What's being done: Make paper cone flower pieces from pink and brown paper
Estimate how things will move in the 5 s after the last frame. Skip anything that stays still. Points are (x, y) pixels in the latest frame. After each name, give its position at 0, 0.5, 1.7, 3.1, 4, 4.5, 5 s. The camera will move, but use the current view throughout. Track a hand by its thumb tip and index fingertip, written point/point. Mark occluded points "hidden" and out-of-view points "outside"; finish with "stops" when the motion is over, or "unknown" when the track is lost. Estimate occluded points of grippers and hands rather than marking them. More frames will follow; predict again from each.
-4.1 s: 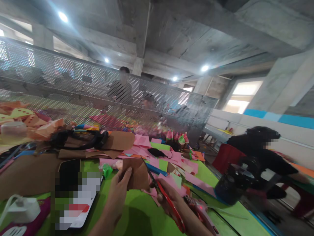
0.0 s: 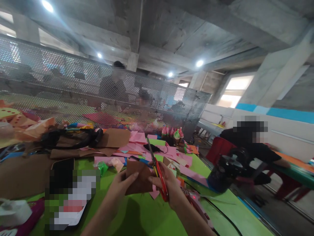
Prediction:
brown paper piece: (139, 177) (133, 171) (134, 173) (135, 169) (143, 171) stops
red and yellow scissors: (159, 172) (161, 183) (160, 189) (160, 156) stops
left hand: (140, 173)/(139, 171) (138, 171)/(135, 170) (138, 172)/(136, 171) (139, 173)/(135, 175) (145, 178)/(145, 175) (145, 179)/(145, 178) (142, 181)/(143, 179)
right hand: (147, 178)/(149, 165) (154, 184)/(149, 177) (150, 189)/(147, 187) (140, 180)/(141, 178) (149, 172)/(152, 176) (149, 175)/(151, 177) (145, 173)/(149, 167)

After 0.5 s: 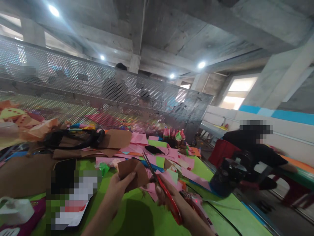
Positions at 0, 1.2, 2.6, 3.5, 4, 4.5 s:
brown paper piece: (134, 173) (135, 174) (136, 171) (144, 173) stops
red and yellow scissors: (162, 186) (162, 192) (162, 158) stops
left hand: (139, 173)/(136, 172) (139, 174)/(137, 173) (140, 175)/(136, 177) (146, 180)/(146, 177) (146, 182)/(146, 180) (143, 184)/(144, 182)
right hand: (155, 187)/(150, 180) (151, 191)/(148, 190) (141, 182)/(142, 181) (150, 174)/(153, 178) (150, 177)/(152, 179) (146, 175)/(150, 169)

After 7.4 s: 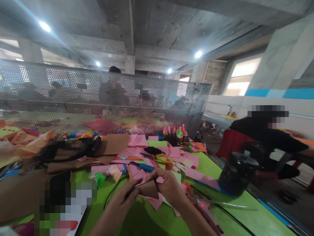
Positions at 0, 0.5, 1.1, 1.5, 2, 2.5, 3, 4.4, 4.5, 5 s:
brown paper piece: (148, 189) (150, 183) (151, 184) (149, 186) (151, 186) (151, 185) (152, 182) (149, 188) stops
left hand: (138, 188)/(141, 179) (135, 185)/(133, 179) (135, 186)/(132, 187) (136, 187)/(130, 188) (136, 185)/(134, 185) (133, 184)/(132, 188) (132, 185)/(132, 184) (136, 188)/(141, 182) (136, 188)/(141, 183) (131, 182)/(138, 183)
right hand: (152, 183)/(147, 182) (154, 181)/(154, 176) (155, 182)/(154, 177) (151, 182)/(154, 178) (152, 183)/(152, 175) (153, 181)/(152, 174) (155, 179)/(153, 170) (150, 185)/(150, 176) (150, 186)/(149, 177) (153, 183)/(151, 179)

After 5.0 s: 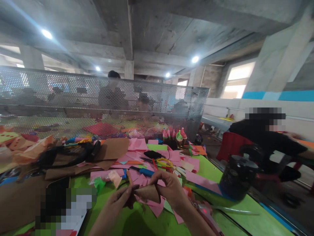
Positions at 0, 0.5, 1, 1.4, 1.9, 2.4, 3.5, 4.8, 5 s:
brown paper piece: (149, 193) (145, 193) (147, 194) (146, 196) (144, 197) (146, 200) (136, 191) (140, 188) (141, 188)
left hand: (132, 188)/(138, 189) (132, 186)/(132, 201) (134, 190)/(140, 188) (135, 191)/(141, 192) (134, 192)/(138, 190) (135, 190)/(141, 197) (133, 186)/(133, 191) (136, 190)/(137, 181) (137, 193)/(138, 181)
right hand: (153, 188)/(151, 184) (150, 190)/(151, 189) (153, 191)/(151, 190) (153, 191)/(148, 187) (148, 191)/(146, 189) (147, 191)/(145, 191) (141, 191)/(145, 191) (143, 187)/(147, 189) (146, 186)/(149, 188)

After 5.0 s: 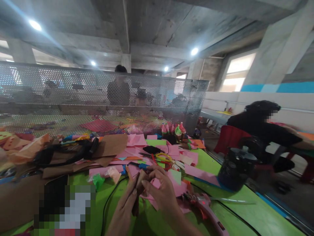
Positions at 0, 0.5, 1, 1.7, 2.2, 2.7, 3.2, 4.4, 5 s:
left hand: (136, 189)/(138, 177) (140, 190)/(142, 177) (139, 192)/(141, 181) (140, 192)/(139, 196) (139, 190)/(140, 201) (137, 193)/(140, 196) (140, 190)/(141, 192) (142, 192)/(141, 193) (144, 196)/(143, 193)
right hand: (145, 181)/(148, 184) (148, 175)/(152, 180) (151, 170)/(152, 176) (149, 172)/(150, 177) (152, 170)/(152, 176) (152, 171)/(152, 177) stops

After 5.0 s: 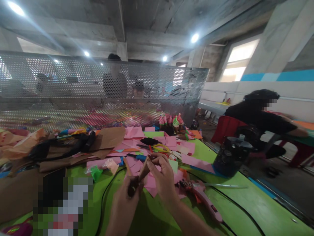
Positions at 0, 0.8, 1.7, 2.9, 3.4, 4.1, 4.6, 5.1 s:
left hand: (141, 185)/(140, 182) (135, 177)/(136, 182) (139, 185)/(139, 187) (137, 182)/(135, 183) (136, 181)/(134, 182) (137, 185)/(137, 187) (137, 179)/(136, 186) (137, 178)/(135, 185)
right hand: (149, 160)/(151, 167) (144, 166)/(146, 169) (145, 167)/(147, 170) (142, 172)/(146, 173) (141, 174)/(146, 171) (142, 173)/(147, 169) (136, 176)/(136, 168) (145, 135)/(141, 144)

